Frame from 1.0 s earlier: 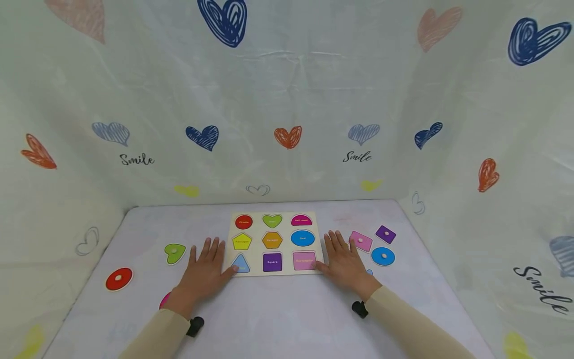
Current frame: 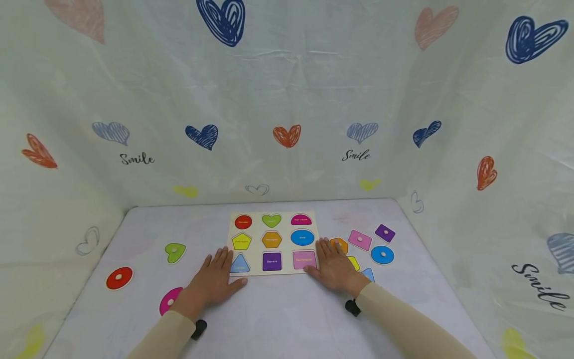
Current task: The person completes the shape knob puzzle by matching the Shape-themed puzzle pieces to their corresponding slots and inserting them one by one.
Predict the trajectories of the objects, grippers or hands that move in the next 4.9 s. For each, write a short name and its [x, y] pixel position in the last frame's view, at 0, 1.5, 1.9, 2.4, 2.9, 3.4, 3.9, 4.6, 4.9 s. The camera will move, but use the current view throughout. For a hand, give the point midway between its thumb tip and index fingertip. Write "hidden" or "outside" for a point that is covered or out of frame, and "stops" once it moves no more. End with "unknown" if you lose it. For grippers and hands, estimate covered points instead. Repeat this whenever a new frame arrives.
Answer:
wooden shape puzzle board: [272, 239] [267, 277] stops
left hand: [234, 270] [226, 336] [222, 332] [221, 324] [214, 306] [216, 307] unknown
right hand: [309, 258] [312, 296] stops

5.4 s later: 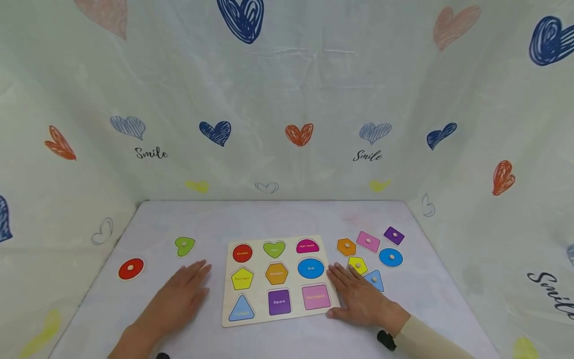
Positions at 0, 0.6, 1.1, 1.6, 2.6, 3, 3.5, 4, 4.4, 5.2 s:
red circle puzzle piece: [131, 268] [133, 267] [134, 266] [139, 267] [161, 258] [183, 252] [217, 249] [243, 251] stops
left hand: [203, 284] [121, 269] [117, 275] [122, 274] [146, 264] [171, 258] [207, 252] [231, 252] [234, 252] [235, 254]

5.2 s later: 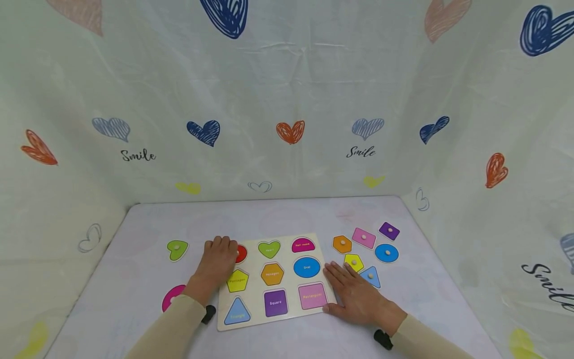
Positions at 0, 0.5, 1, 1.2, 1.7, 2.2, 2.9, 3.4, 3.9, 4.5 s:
left hand: [229, 256] [231, 256] [231, 255] [231, 255] [231, 256] [231, 255] [197, 244] [166, 249] [167, 251] [173, 254]

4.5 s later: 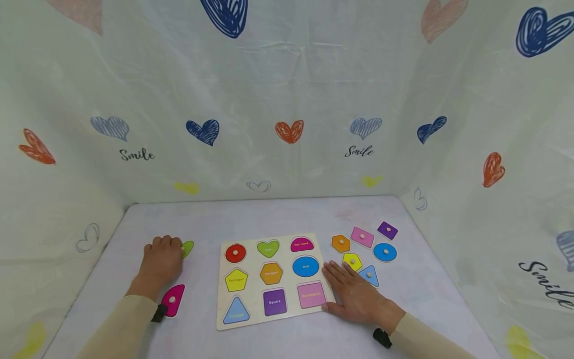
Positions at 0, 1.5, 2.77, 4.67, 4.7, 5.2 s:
green heart puzzle piece: [185, 248] [226, 240] [269, 244] [273, 246] stops
left hand: [172, 254] [215, 243] [257, 244] [262, 250] stops

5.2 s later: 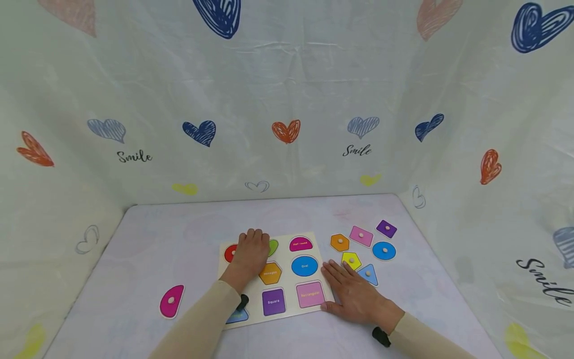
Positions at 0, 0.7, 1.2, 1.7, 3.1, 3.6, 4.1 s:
magenta semicircle puzzle piece: [171, 300] [171, 300] [171, 300] [174, 297] [177, 287] [183, 276] [202, 260]
left hand: [260, 250] [214, 255] [170, 293] [164, 304] [163, 293] [170, 281] [191, 265]

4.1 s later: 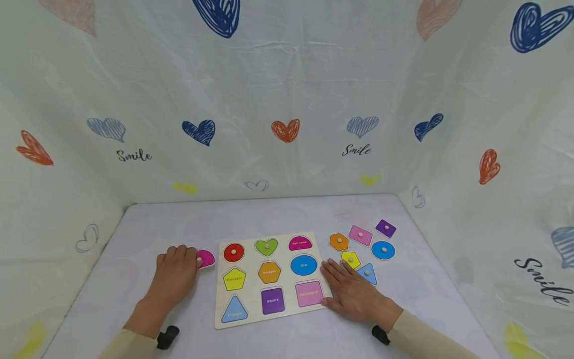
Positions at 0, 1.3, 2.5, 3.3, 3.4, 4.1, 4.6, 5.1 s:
magenta semicircle puzzle piece: [202, 259] [258, 237] [294, 241] [304, 242] stops
left hand: [191, 264] [248, 238] [284, 242] [294, 244] stops

